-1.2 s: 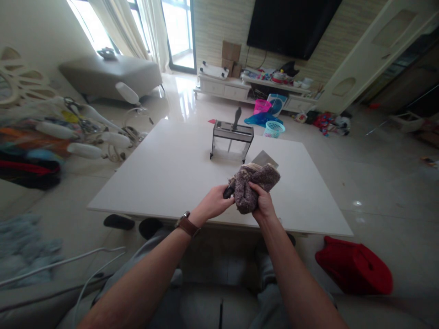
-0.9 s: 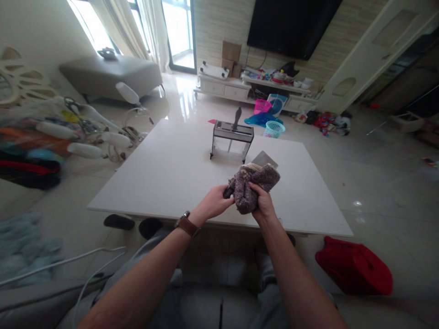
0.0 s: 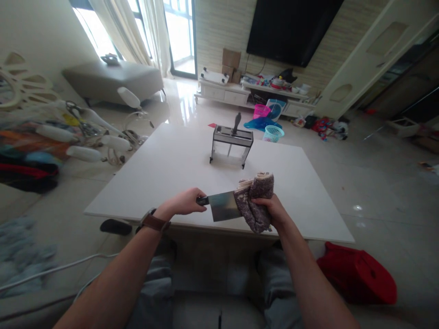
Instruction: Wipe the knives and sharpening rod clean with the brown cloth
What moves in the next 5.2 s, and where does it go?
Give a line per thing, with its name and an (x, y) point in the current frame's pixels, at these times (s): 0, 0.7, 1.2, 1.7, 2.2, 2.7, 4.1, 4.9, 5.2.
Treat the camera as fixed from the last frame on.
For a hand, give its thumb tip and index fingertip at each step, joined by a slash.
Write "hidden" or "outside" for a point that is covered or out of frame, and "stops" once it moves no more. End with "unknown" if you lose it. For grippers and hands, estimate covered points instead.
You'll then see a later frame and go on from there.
steel cleaver with black handle: (226, 205) (232, 203) (229, 205) (229, 198) (239, 191) (252, 173) (252, 168) stops
fluffy brown cloth: (255, 201) (261, 196) (255, 203) (255, 195) (271, 183) (259, 180) (249, 184) stops
left hand: (207, 210)/(200, 210) (213, 208)/(205, 209) (209, 207)/(204, 208) (209, 197)/(204, 199) (223, 199)/(215, 201) (233, 196)/(228, 198) (235, 196)/(232, 200) stops
right hand: (251, 201)/(251, 191) (256, 195)/(257, 186) (252, 203)/(252, 195) (252, 194)/(252, 185) (269, 179)/(270, 175) (256, 177)/(257, 172) (246, 181)/(248, 176) stops

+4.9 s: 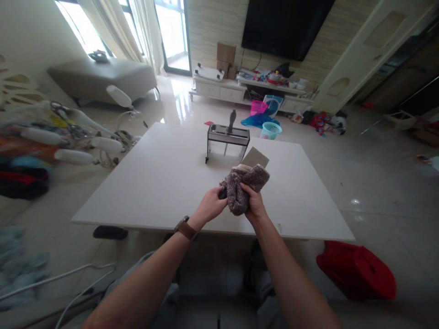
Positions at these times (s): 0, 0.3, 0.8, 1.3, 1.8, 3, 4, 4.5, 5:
fluffy brown cloth: (244, 186) (244, 186) (244, 187) (243, 187) (243, 186) (245, 185) (248, 182) (251, 179) (249, 182)

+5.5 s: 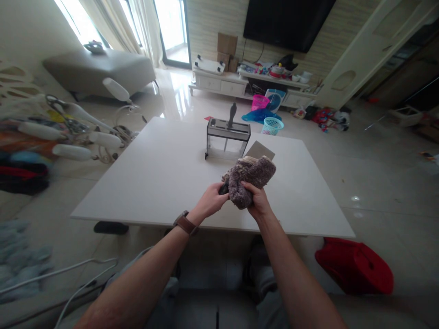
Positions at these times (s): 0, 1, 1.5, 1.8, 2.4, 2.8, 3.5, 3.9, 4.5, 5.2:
left hand: (232, 193)/(229, 197) (232, 193)/(228, 197) (232, 194)/(228, 198) (232, 193)/(228, 197) (231, 193)/(228, 197) (232, 194)/(228, 197) (232, 193)/(229, 198) (232, 193)/(229, 197) (224, 192)/(222, 194) (223, 190)/(226, 189)

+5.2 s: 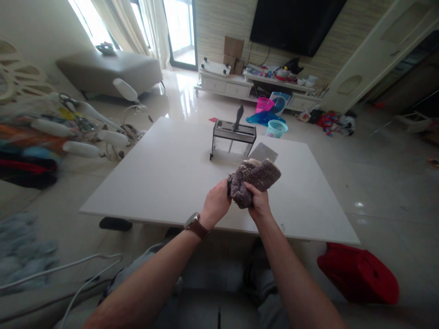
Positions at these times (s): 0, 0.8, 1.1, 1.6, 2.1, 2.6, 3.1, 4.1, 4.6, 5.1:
steel cleaver with black handle: (254, 164) (250, 172) (239, 182) (231, 187) (235, 188) (241, 167) (245, 150) (255, 166) (250, 171) (259, 168)
fluffy brown cloth: (252, 180) (255, 182) (267, 179) (266, 179) (269, 179) (281, 178) (266, 174) (256, 179) (263, 177) (252, 178)
left hand: (228, 191)/(230, 190) (222, 192)/(226, 191) (212, 189)/(219, 188) (201, 187)/(210, 186) (206, 188)/(214, 183) (214, 180)/(211, 180) (235, 185)/(230, 193) (238, 198)/(236, 204) (235, 197)/(229, 202) (234, 200)/(235, 201)
right hand: (244, 182)/(249, 177) (247, 183)/(251, 178) (259, 179)/(261, 176) (259, 182)/(261, 177) (262, 179)/(263, 176) (279, 175)/(276, 172) (265, 174)/(263, 169) (248, 182)/(250, 176) (255, 177)/(259, 173) (243, 182)/(247, 176)

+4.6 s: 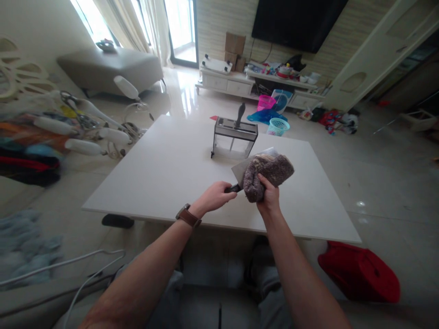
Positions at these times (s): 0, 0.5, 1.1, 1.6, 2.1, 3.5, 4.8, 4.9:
steel cleaver with black handle: (252, 168) (261, 166) (262, 168) (262, 168) stops
fluffy brown cloth: (265, 175) (254, 176) (254, 177) (255, 178) stops
left hand: (237, 195)/(230, 200) (236, 198)/(236, 199) stops
right hand: (257, 175)/(260, 171) (245, 179)/(248, 173) stops

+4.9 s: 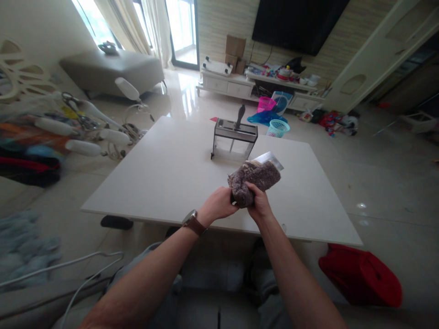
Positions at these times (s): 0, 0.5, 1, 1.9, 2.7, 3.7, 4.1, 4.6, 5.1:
steel cleaver with black handle: (259, 171) (259, 171) (258, 171) (258, 172) (252, 177) (253, 172) stops
fluffy brown cloth: (252, 181) (252, 181) (252, 181) (252, 181) (261, 177) (253, 180) stops
right hand: (246, 182)/(248, 177) (246, 182)/(248, 177) (246, 182)/(248, 178) (245, 183)/(247, 179) (254, 178)/(255, 176) (246, 182)/(250, 176) stops

